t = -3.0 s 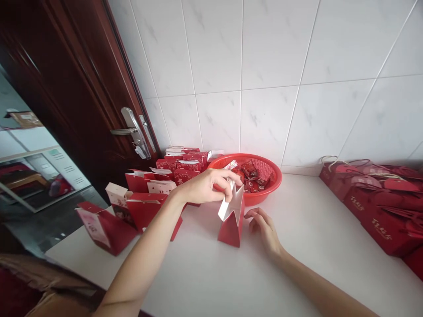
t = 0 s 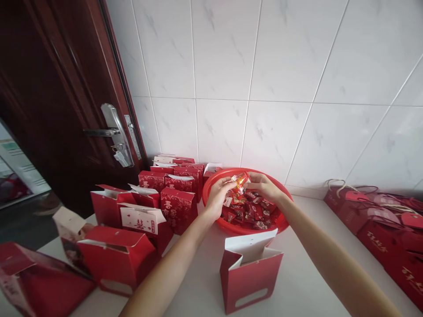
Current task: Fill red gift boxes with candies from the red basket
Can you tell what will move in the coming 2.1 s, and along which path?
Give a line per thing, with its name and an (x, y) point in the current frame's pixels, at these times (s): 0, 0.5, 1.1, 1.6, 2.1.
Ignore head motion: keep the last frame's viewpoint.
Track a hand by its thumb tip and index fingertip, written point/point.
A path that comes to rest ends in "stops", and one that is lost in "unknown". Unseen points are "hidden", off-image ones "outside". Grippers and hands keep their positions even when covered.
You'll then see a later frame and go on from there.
red and white candy packet: (240, 182) (227, 178) stops
left hand: (237, 182)/(233, 180) (220, 174)/(219, 175) (215, 177)/(217, 176) stops
right hand: (243, 186)/(239, 181) (241, 193)/(237, 191) (230, 204)/(224, 202) (212, 204)/(211, 202) (232, 194)/(227, 195)

